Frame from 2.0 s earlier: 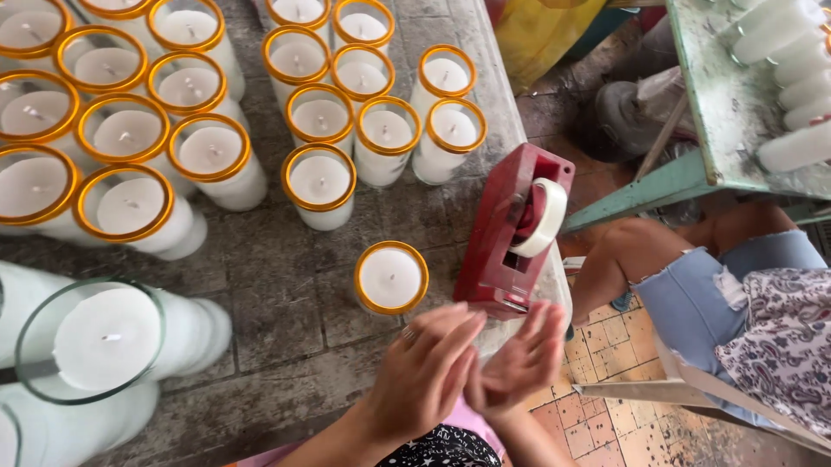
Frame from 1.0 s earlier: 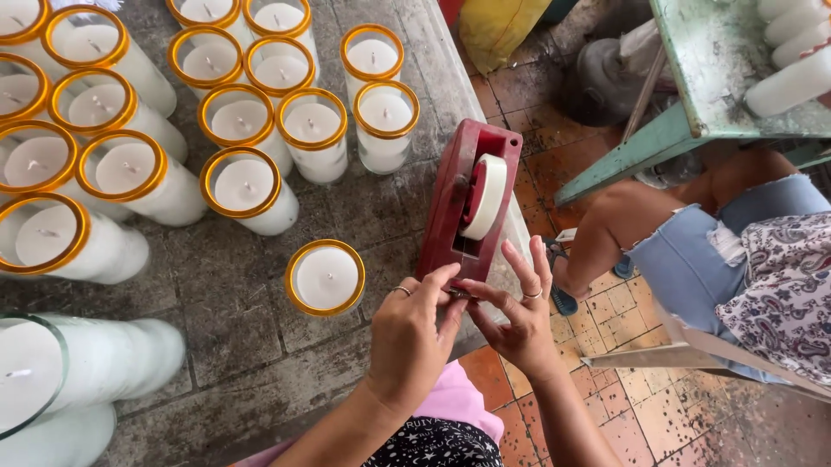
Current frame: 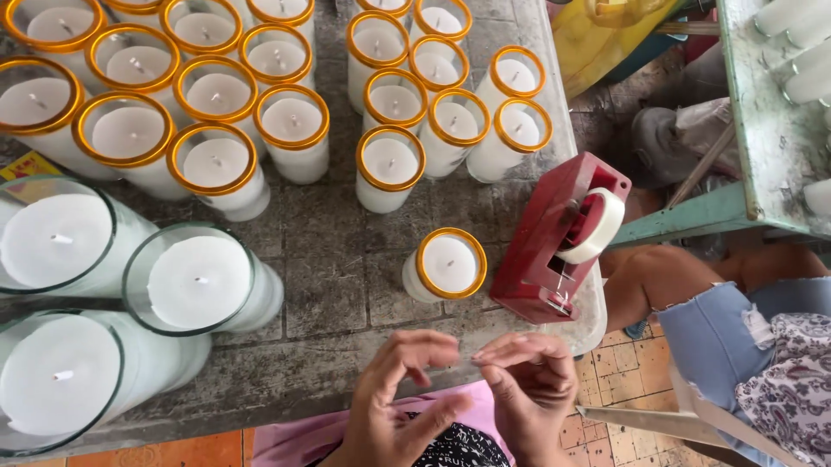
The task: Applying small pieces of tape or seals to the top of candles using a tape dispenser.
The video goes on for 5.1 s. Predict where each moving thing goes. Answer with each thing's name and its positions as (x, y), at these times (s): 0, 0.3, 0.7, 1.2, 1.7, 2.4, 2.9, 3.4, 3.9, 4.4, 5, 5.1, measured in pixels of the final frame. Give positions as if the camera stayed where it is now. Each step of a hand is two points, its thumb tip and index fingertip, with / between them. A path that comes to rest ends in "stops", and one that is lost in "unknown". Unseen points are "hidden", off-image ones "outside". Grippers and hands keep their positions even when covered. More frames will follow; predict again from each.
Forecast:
small gold-rimmed glass candle: (447, 265) (447, 265) (447, 265) (447, 265) (447, 265) (443, 257) (444, 264) (440, 267) (446, 269) (452, 262) (493, 184) (500, 178)
left hand: (458, 388)/(444, 357) (385, 333)/(384, 330) (407, 313)/(396, 311) (415, 282)/(402, 285) (415, 281)/(403, 279) (440, 300)/(429, 214) (431, 299)/(430, 228) (395, 301)/(398, 212) (434, 294)/(412, 235) (444, 287)/(422, 230) (481, 227)/(466, 160) (474, 217)/(473, 172)
right hand: (485, 370)/(516, 344) (415, 322)/(480, 261) (411, 341)/(439, 231) (412, 323)/(429, 233) (421, 291)/(429, 234) (435, 316)/(488, 216) (431, 309)/(483, 218) (414, 309)/(480, 228) (411, 282)/(502, 236) (420, 276)/(501, 228) (437, 260)/(497, 184) (436, 262)/(500, 180)

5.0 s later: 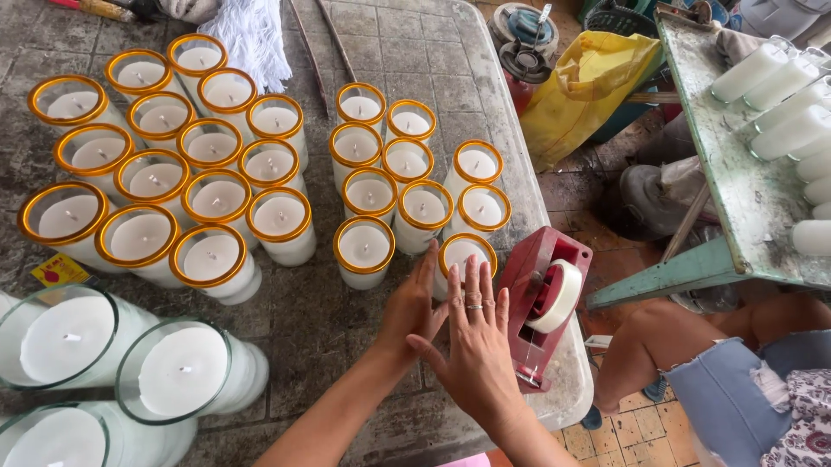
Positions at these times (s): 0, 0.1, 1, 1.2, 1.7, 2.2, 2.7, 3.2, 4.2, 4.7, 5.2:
small gold-rimmed glass candle: (465, 259) (467, 255) (396, 329) (396, 330) (396, 330) (396, 330) (396, 330) (396, 330) (396, 330) (402, 328) (412, 312)
left hand: (452, 301)/(432, 243) (441, 295)/(435, 255) (409, 376)/(353, 292) (458, 424)/(429, 358) (558, 366)/(548, 315) (520, 399)/(510, 346) (456, 438)/(443, 372) (357, 418)/(347, 416) (335, 365)/(327, 355) (380, 371)/(372, 299) (362, 361)/(358, 335)
right hand: (405, 338)/(454, 267) (405, 339)/(458, 263) (442, 336)/(477, 266) (553, 354)/(585, 296) (540, 389)/(589, 342) (536, 391)/(541, 366) (473, 426)/(489, 375) (412, 399)/(423, 347) (369, 379)/(383, 309) (401, 367)/(418, 294) (417, 363)/(437, 316)

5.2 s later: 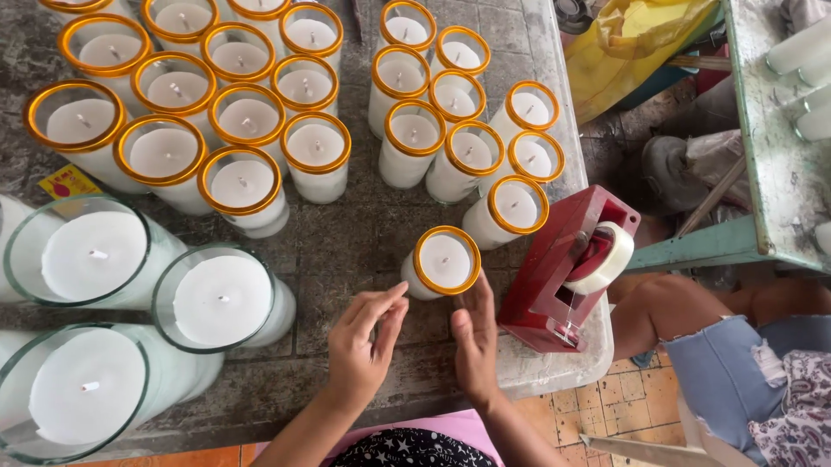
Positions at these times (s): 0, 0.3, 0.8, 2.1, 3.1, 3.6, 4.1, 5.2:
small gold-rimmed glass candle: (443, 262) (447, 266) (447, 292) stops
left hand: (401, 306)/(400, 278) (409, 295)/(398, 247) (593, 334)/(604, 289) (498, 409)/(484, 367) (429, 335)/(415, 336) (399, 331)/(379, 306) (440, 338)/(435, 253) (433, 335)/(434, 258)
right hand: (456, 312)/(476, 267) (432, 318)/(486, 264) (569, 366)/(662, 341) (516, 397)/(544, 365) (420, 372)/(425, 268) (426, 347)/(478, 263) (452, 340)/(463, 254) (444, 337)/(465, 263)

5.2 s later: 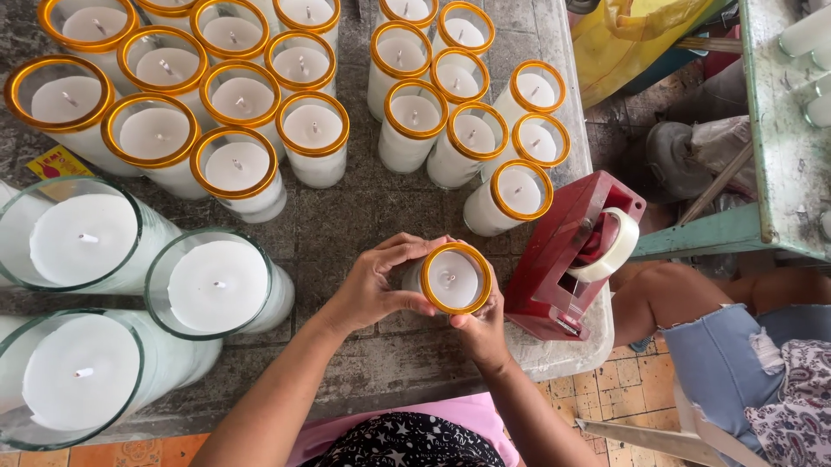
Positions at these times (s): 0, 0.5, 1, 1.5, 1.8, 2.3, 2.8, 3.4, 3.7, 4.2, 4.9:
left hand: (443, 316)/(443, 240) (433, 322)/(417, 236) (439, 316)/(416, 236) (437, 316)/(420, 241) (440, 316)/(420, 242) (456, 378)/(449, 353) (601, 323)/(610, 277) (555, 332)/(565, 298) (536, 386)/(555, 322) (419, 364)/(406, 357) (423, 319)/(412, 319)
right hand: (453, 319)/(474, 246) (423, 316)/(493, 231) (418, 308)/(495, 233) (422, 313)/(492, 239) (432, 303)/(488, 240) (516, 348)/(550, 303) (586, 343)/(643, 307) (586, 341)/(591, 323) (549, 390)/(592, 339) (481, 373)/(495, 312) (425, 354)/(419, 270)

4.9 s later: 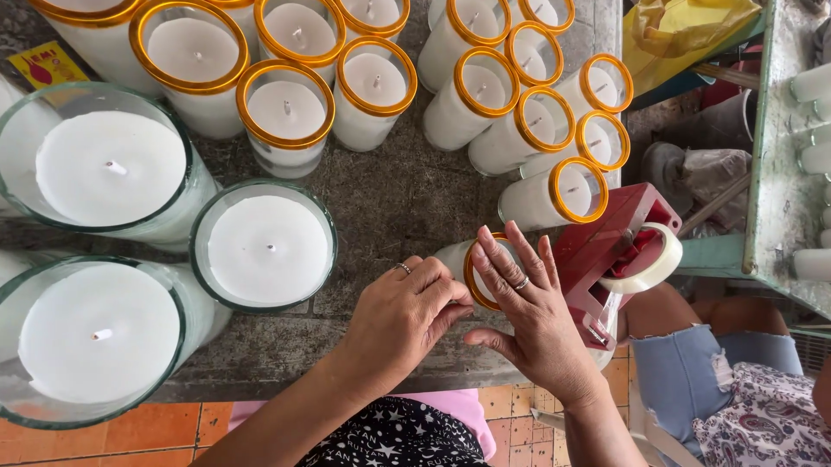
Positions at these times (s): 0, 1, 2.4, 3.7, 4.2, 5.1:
small gold-rimmed glass candle: (478, 271) (488, 268) (504, 289) (519, 255) (518, 237) (515, 201)
small gold-rimmed glass candle: (532, 128) (532, 128) (532, 128) (532, 128) (552, 134) (442, 229)
left hand: (474, 304)/(463, 301) (487, 305)/(485, 228) (486, 334)/(481, 248) (509, 213)/(524, 186) (558, 160)/(623, 94) (441, 265)/(490, 182)
right hand: (468, 341)/(473, 250) (472, 324)/(515, 231) (493, 335)/(543, 239) (480, 270)/(521, 239) unknown

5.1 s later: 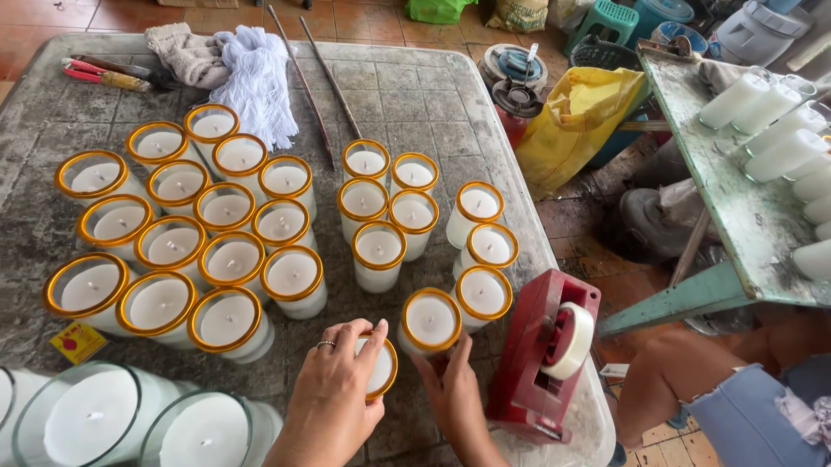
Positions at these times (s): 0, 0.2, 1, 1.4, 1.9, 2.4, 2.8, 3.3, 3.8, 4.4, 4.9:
small gold-rimmed glass candle: (430, 323) (434, 273) stops
small gold-rimmed glass candle: (374, 366) (371, 370) (418, 382) stops
left hand: (374, 400)/(386, 322) (371, 402)/(379, 330) (472, 447)/(459, 379) (568, 400)/(557, 360) (577, 385)/(554, 343) (553, 412)/(526, 364) (530, 423)/(528, 380) outside/(446, 430) outside (400, 452)/(393, 452) (399, 432)/(394, 432)
right hand: (418, 357)/(445, 331) (401, 361)/(406, 355) outside/(559, 415) (549, 427)/(614, 389) (538, 403)/(604, 356) (545, 400)/(559, 376) (576, 420)/(599, 385) (505, 460)/(526, 414) (470, 451)/(473, 417) outside/(385, 380) (405, 447)/(385, 379)

